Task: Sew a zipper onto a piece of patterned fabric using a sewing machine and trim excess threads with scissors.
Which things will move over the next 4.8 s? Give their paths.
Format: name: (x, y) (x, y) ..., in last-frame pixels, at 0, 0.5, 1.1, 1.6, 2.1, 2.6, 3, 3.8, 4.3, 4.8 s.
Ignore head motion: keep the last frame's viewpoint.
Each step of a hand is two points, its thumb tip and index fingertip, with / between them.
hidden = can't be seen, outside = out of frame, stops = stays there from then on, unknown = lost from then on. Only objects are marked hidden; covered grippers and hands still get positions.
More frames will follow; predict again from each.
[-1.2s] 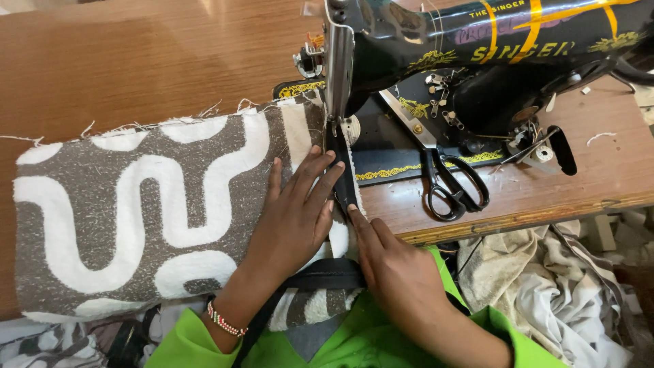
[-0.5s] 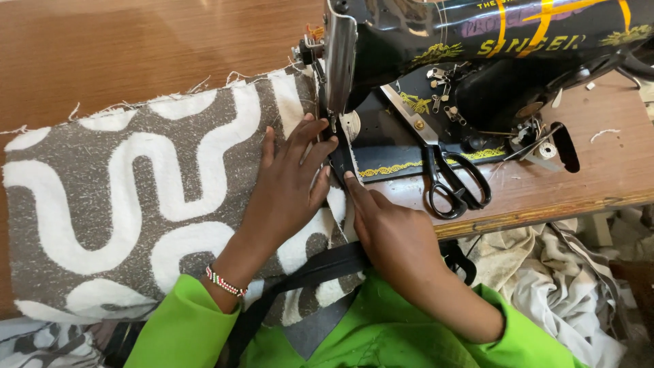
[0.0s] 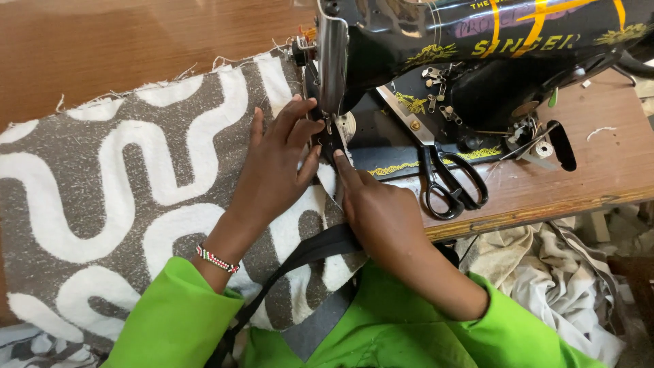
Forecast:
gray and white patterned fabric: (189, 241) (192, 224) (176, 192) (170, 187) (164, 193) (163, 193) (164, 193) (161, 191) (161, 181) (158, 181)
long black zipper: (335, 159) (334, 153) (351, 191) (359, 218) (358, 238) (362, 234) (362, 236) (336, 244) (330, 239) (336, 236)
left hand: (317, 149)/(322, 128) (318, 129)/(320, 112) (319, 102)/(312, 83) (343, 243)/(323, 236) (340, 249)/(332, 248) (351, 250)/(323, 250) (329, 246)/(321, 246) (322, 254)/(322, 247) (325, 253)/(318, 248) (340, 206)/(353, 183)
right hand: (347, 192)/(341, 153) (348, 172)/(336, 140) (350, 203)/(344, 177) (341, 238)/(362, 219) (350, 259)/(343, 258) (348, 255)/(364, 267) (356, 256)/(363, 237) (337, 296)/(333, 281) (366, 259)/(358, 241) (348, 259)/(336, 251)

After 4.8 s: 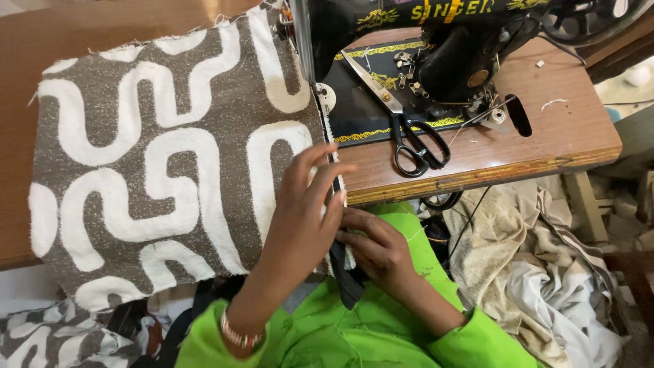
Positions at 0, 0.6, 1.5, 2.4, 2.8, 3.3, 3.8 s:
gray and white patterned fabric: (182, 164) (179, 162) (175, 140) (172, 129) (169, 115) (168, 100) (167, 94)
long black zipper: (336, 221) (327, 197) (324, 183) (333, 188) (333, 187) (334, 179) (335, 186)
left hand: (340, 192)/(352, 171) (316, 166)/(313, 130) (309, 148)/(311, 122) (325, 182)/(327, 174) (308, 162)/(318, 146) (313, 143)/(314, 132) (307, 130)/(310, 121)
right hand: (347, 241)/(336, 235) (347, 249)/(337, 244) (339, 225)/(340, 230) (338, 194)/(330, 191) (332, 175)/(324, 177) (331, 154)/(323, 153) (310, 157)/(320, 136)

